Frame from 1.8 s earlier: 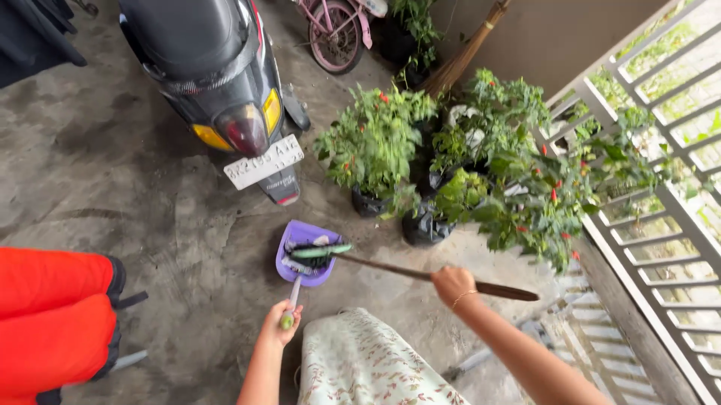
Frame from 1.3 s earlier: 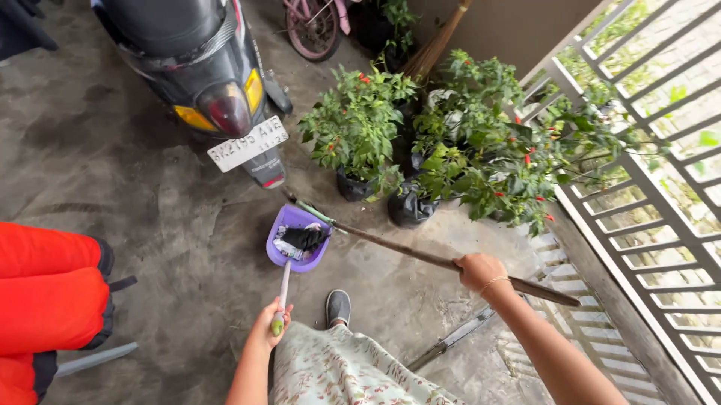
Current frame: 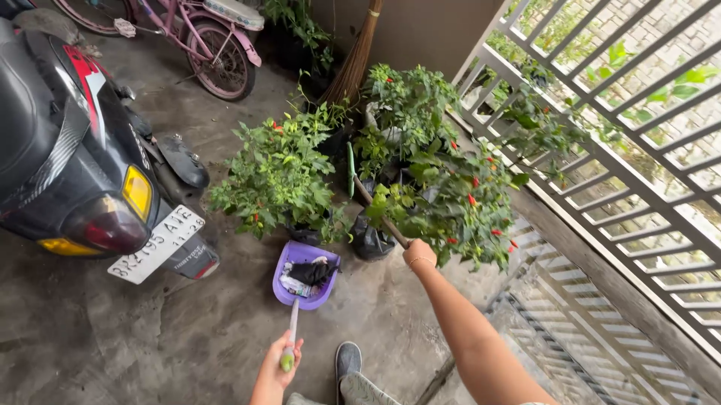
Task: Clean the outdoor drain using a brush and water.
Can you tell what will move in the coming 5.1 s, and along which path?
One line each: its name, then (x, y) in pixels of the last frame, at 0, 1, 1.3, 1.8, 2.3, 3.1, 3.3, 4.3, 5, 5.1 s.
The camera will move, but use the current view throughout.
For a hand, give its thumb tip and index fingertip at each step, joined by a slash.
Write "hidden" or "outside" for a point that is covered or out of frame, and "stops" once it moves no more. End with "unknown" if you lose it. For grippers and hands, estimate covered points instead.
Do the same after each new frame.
purple long-handled dustpan: (305, 279) (322, 281) stops
green broom with wooden handle: (383, 218) (385, 225) (365, 208) (369, 246) (378, 209) (374, 215) (366, 200) (386, 226) (385, 259) (384, 236)
left hand: (288, 331)/(292, 337) (316, 335)/(321, 341) (316, 324)/(322, 328) (309, 313)/(309, 315) (315, 304)/(313, 306) (307, 300)/(307, 300) (307, 300)/(308, 299) (314, 298)/(316, 297) (315, 303)/(315, 302) (316, 304)/(316, 302)
right hand: (407, 249)/(406, 246) (409, 263)/(409, 258) (384, 239)/(386, 239) (400, 284)/(398, 281) (401, 245)/(403, 241) (401, 254)/(402, 253) (386, 235)/(387, 235) (409, 260)/(409, 258) (420, 300)/(420, 297) (410, 276)/(409, 273)

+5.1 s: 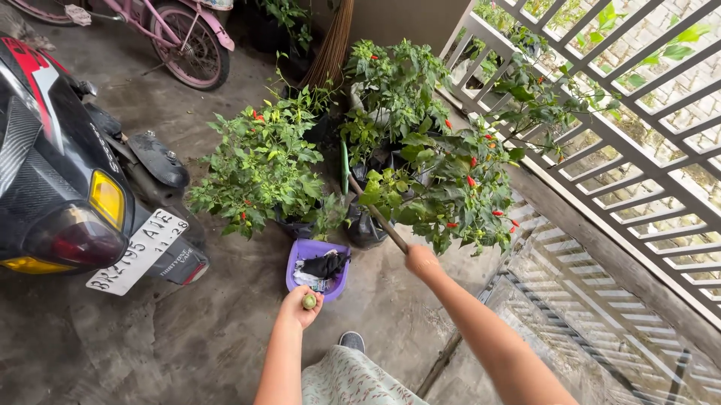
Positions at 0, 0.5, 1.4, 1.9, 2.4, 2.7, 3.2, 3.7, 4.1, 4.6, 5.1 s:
purple long-handled dustpan: (318, 269) (318, 274) (298, 303) (299, 339) (297, 340) (293, 340) (281, 347) (274, 349) (263, 368) (256, 380) (248, 397)
green broom with wooden handle: (379, 217) (371, 248) (371, 309) (411, 309) (379, 311) (393, 326) (353, 303) (373, 370) (348, 318) (348, 378) (348, 331)
left hand: (313, 292)/(313, 291) (311, 296)/(311, 296) (292, 317)/(291, 315) (286, 342)/(285, 340) (290, 347)/(290, 344) (287, 344)/(287, 340) (260, 351)/(260, 346) (252, 355)/(251, 352) (247, 381)/(246, 377) (239, 388)/(238, 383) outside
right hand: (408, 256)/(407, 253) (400, 282)/(399, 278) (402, 348)/(399, 343) (451, 345)/(452, 340) (406, 347)/(404, 338) (430, 336)/(430, 335) (371, 330)/(369, 324) (411, 379)/(408, 372) (377, 333)/(378, 334) (382, 387)/(384, 386) (384, 338)/(384, 336)

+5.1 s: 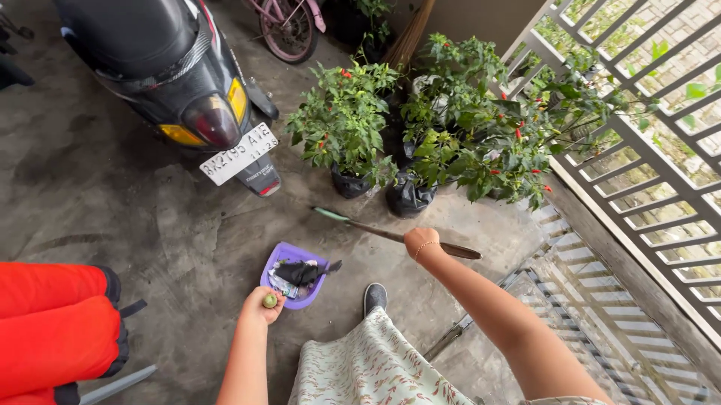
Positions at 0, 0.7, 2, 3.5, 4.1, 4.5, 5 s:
purple long-handled dustpan: (293, 276) (282, 282) (296, 181) (276, 235) (270, 252) (270, 256) (266, 265)
green broom with wooden handle: (385, 234) (360, 282) (335, 145) (338, 187) (336, 216) (362, 237) (344, 247)
left hand: (275, 290)/(276, 290) (269, 287)/(269, 287) (296, 203)/(295, 204) (274, 243)/(272, 243) (262, 252)/(260, 251) (261, 257)/(259, 257) (264, 282)/(262, 281)
right hand: (415, 243)/(413, 244) (402, 294)/(397, 292) (359, 161)/(357, 160) (376, 203)/(376, 203) (375, 233)/(371, 226) (404, 237)/(392, 230) (373, 255)/(379, 257)

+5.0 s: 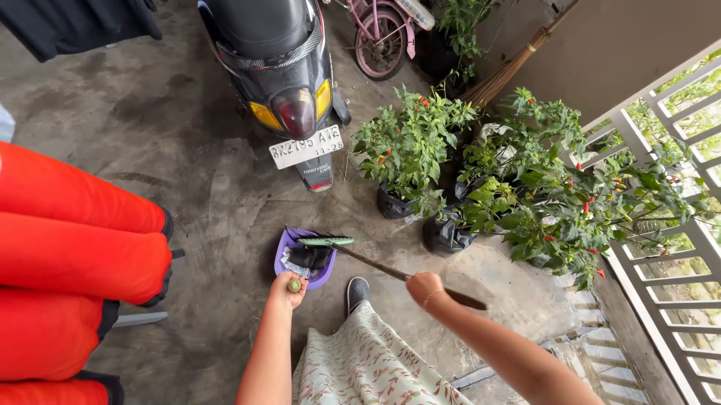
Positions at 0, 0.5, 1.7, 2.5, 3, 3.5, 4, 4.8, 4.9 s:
purple long-handled dustpan: (304, 260) (298, 267) outside outside outside outside outside outside outside
green broom with wooden handle: (383, 268) (384, 269) (314, 354) outside outside outside outside outside outside
left hand: (297, 275)/(296, 273) (282, 319)/(281, 307) outside outside outside outside outside outside outside
right hand: (410, 285)/(415, 288) (433, 291)/(423, 284) (370, 331)/(356, 324) outside outside outside outside outside outside

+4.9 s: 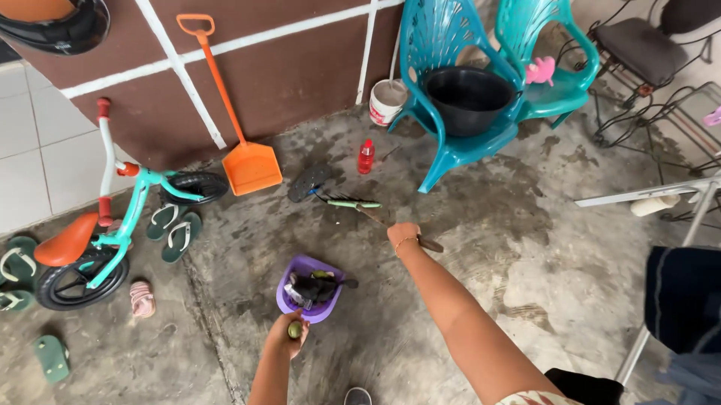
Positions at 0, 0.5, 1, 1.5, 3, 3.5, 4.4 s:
purple long-handled dustpan: (310, 289) (294, 295) (265, 368) (266, 394) (293, 343) (311, 250) (291, 100)
green broom with wooden handle: (380, 220) (379, 274) (359, 268) (343, 398) (366, 324) (385, 210) (361, 68)
left hand: (302, 312)/(302, 309) (288, 314)/(287, 313) (238, 400)/(242, 389) outside (270, 345)/(273, 343) (290, 251)/(292, 249) (262, 78)/(262, 85)
right hand: (399, 235)/(398, 234) (421, 281)/(422, 282) (383, 273)/(383, 273) outside (396, 302)/(392, 296) (408, 193)/(404, 190) (384, 67)/(391, 66)

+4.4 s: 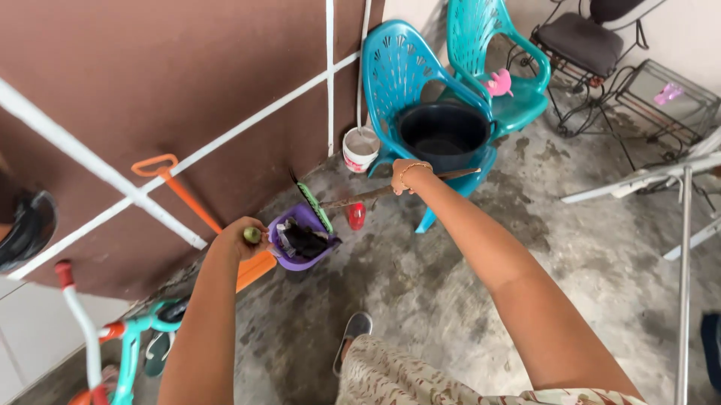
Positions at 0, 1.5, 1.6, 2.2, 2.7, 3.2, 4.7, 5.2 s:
purple long-handled dustpan: (299, 237) (237, 216) (230, 226) (200, 233) (200, 242) (209, 240) (197, 231) (196, 223)
green broom with wooden handle: (372, 195) (314, 158) (307, 160) (269, 183) (261, 189) (253, 189) (143, 233) (145, 231)
left hand: (263, 226)/(264, 231) (206, 198)/(203, 199) (200, 206)/(196, 206) (183, 195)/(180, 197) (163, 186)/(167, 185) (185, 188)/(190, 192) (136, 204)/(128, 204) (139, 205)/(129, 202)
right hand: (397, 192)/(403, 186) (333, 146)/(341, 143) (325, 150)/(335, 147) (285, 177)/(296, 174) (273, 184)/(280, 182) (264, 183)/(271, 177) (173, 178)/(165, 148) (179, 156)/(183, 145)

